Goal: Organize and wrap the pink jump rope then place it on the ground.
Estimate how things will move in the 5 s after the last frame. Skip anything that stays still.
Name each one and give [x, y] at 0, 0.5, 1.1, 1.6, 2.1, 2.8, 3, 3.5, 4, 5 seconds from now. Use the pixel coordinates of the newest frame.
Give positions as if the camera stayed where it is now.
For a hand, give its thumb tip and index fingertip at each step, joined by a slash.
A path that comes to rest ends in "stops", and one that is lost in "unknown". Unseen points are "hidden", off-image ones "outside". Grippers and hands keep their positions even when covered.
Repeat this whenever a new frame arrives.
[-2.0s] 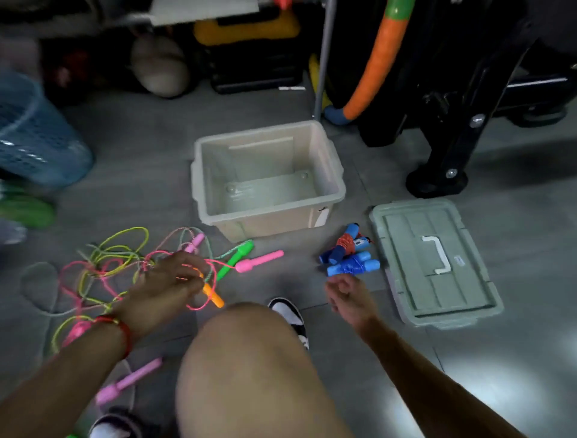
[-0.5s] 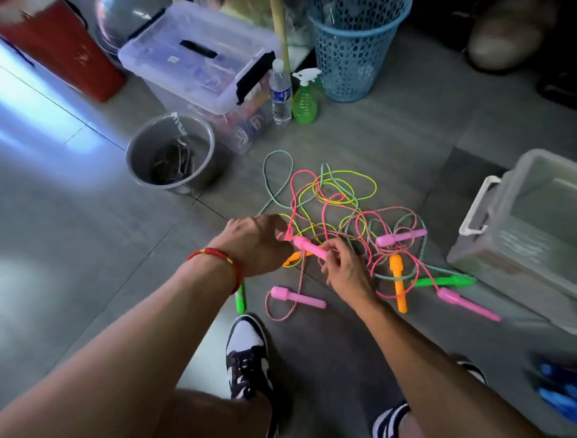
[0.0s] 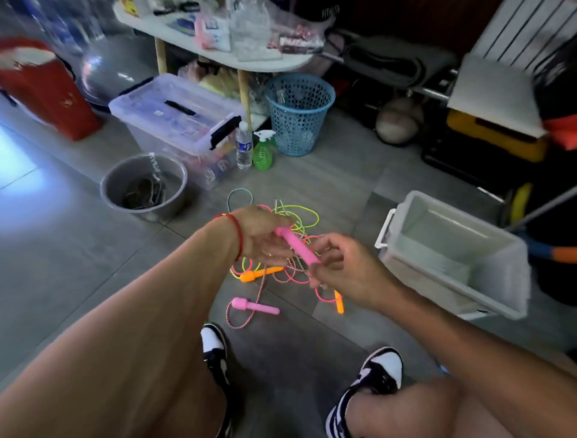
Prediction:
bright pink jump rope: [298, 247] [250, 271] [296, 281] [204, 252] [290, 292] [230, 280] [266, 284] [250, 266] [284, 277] [235, 248]
left hand: [297, 224]/[293, 237] [251, 275]/[269, 249] [311, 275]/[307, 267] [208, 236]/[196, 234] [307, 282]/[295, 277] [238, 265]/[217, 255] [282, 262]/[265, 254] [255, 266]/[243, 252] [299, 275]/[295, 268] [247, 248]/[233, 236]
right hand: [311, 266]/[311, 255] [331, 331]/[339, 340] [331, 293]/[342, 300] [386, 306]/[410, 317] [324, 296]/[326, 298] [359, 292]/[361, 314] [311, 281]/[335, 296] [396, 292]/[421, 309] [320, 272]/[353, 286] [393, 318]/[419, 336]

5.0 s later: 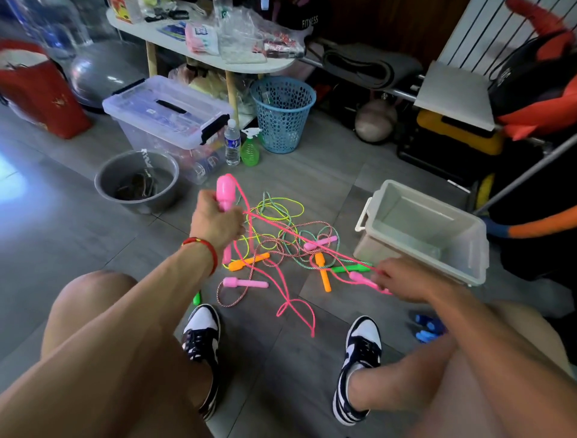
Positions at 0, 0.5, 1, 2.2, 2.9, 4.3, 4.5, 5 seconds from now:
bright pink jump rope: [229, 217] [279, 237] [293, 244] [227, 217] [305, 286] [311, 257] [313, 258] [283, 216]
left hand: [239, 215]/[227, 204] [292, 235]/[284, 224] [304, 235]/[300, 226] [235, 213]/[222, 203] [316, 268]/[320, 267] [298, 283]/[299, 288] [300, 287]/[306, 293] [291, 241]/[294, 248]
right hand: [366, 273]/[388, 287] [315, 233]/[328, 240] [326, 241]/[342, 258] [357, 288]/[368, 298] [332, 242]/[315, 246] [361, 221]/[339, 244] [331, 254]/[320, 228] [307, 255]/[297, 255]

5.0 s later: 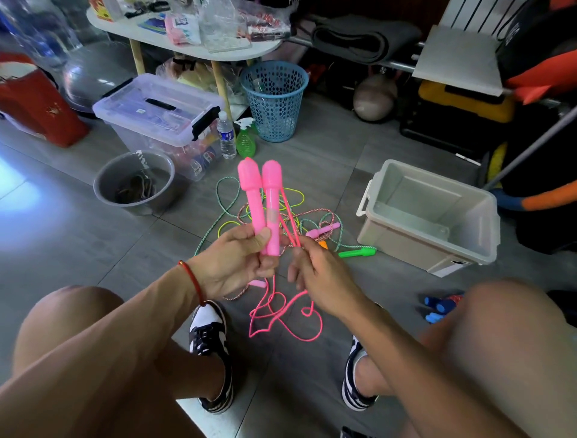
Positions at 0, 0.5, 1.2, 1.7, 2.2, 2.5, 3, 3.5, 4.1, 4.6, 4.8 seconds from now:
bright pink jump rope: [266, 210] [264, 204] [257, 212] [324, 322] [287, 250] [262, 232] [251, 235] [331, 315] [358, 323] [310, 252] [302, 242]
left hand: [275, 235]/[280, 241] [269, 227]/[277, 231] [253, 240]/[255, 243] [291, 325]/[287, 329] [264, 275]/[258, 284] [230, 255]/[236, 238] [236, 250]/[227, 236] [298, 309]/[311, 307] [318, 322]/[329, 301] [291, 266]/[265, 259] [281, 257]/[264, 250]
right hand: [295, 248]/[285, 249] [290, 252]/[287, 267] [345, 235]/[359, 239] [301, 255]/[316, 230] [308, 296]/[308, 322] [305, 291]/[296, 314] [298, 286]/[301, 290] [294, 241]/[297, 220] [300, 255]/[305, 246] [325, 288]/[334, 324] [315, 302]/[315, 321]

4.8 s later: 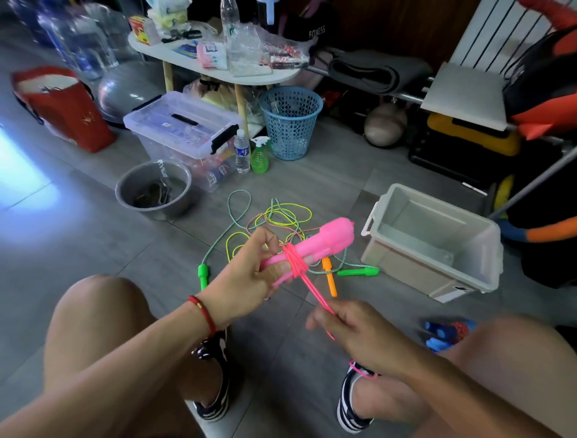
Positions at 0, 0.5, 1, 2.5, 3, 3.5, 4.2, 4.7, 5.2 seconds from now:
bright pink jump rope: [307, 252] [308, 245] [322, 242] [297, 302] [318, 312] [329, 313] [274, 263] [263, 259] [297, 306]
left hand: [287, 264]/[272, 256] [292, 270]/[295, 237] [310, 272]/[311, 235] [304, 317]/[293, 296] [314, 321]/[315, 298] [317, 323]/[325, 281] [270, 270]/[272, 265] [257, 266]/[258, 268] [292, 315]/[289, 310]
right hand: [315, 309]/[313, 327] [317, 271]/[304, 287] [316, 253]/[319, 269] [309, 306]/[316, 302] [317, 293]/[328, 288] [317, 289]/[327, 279] [291, 300]/[287, 319] [300, 307]/[295, 315] [308, 289]/[312, 286]

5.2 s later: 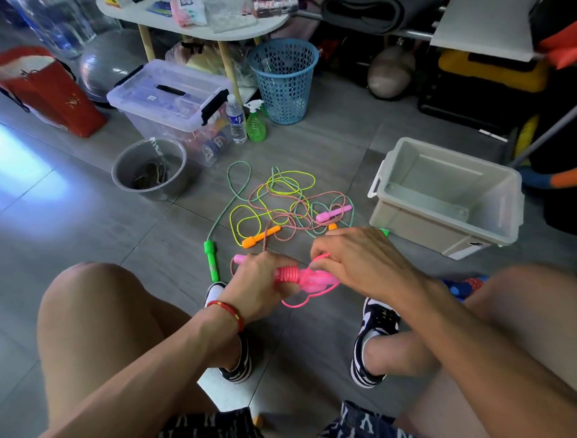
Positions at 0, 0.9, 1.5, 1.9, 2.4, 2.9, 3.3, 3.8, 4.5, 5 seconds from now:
bright pink jump rope: [298, 276] [314, 274] [263, 242] [286, 272] [307, 293] [285, 248] [259, 243] [296, 282] [296, 285] [253, 245]
left hand: [295, 285]/[290, 281] [312, 292]/[318, 254] [255, 243]/[262, 237] [289, 275]/[288, 272] [316, 304]/[305, 284] [281, 256]/[281, 238] [258, 243]/[260, 236] [295, 289]/[293, 280] [296, 301]/[299, 273] [252, 239]/[259, 233]
right hand: [308, 258]/[311, 255] [321, 265]/[319, 263] [279, 275]/[276, 293] [311, 293]/[315, 280] [306, 280]/[317, 269] [304, 266]/[301, 274] [283, 276]/[286, 294] [304, 264]/[313, 257] [313, 258]/[316, 262] [288, 264]/[283, 282]

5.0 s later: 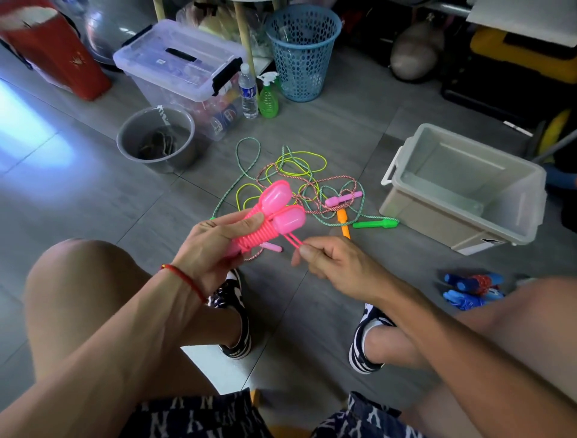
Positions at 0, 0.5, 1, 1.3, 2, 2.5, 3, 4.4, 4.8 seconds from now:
bright pink jump rope: [265, 226] [268, 225] [285, 219] [310, 214] [290, 217] [287, 216] [303, 208] [295, 235] [290, 231]
left hand: [264, 220]/[272, 213] [263, 216]/[266, 214] [286, 218]/[283, 204] [307, 231]/[304, 204] [294, 235]/[294, 233] [296, 231]/[268, 226] [310, 229]/[288, 223] [308, 246]/[305, 212] [296, 240]/[277, 212]
right hand: [300, 248]/[294, 266] [296, 250]/[288, 270] [304, 236]/[325, 261] [301, 207]/[321, 253] [301, 222]/[311, 247] [308, 229]/[307, 254] [302, 204]/[306, 223] [299, 247]/[308, 244] [295, 248]/[308, 240]

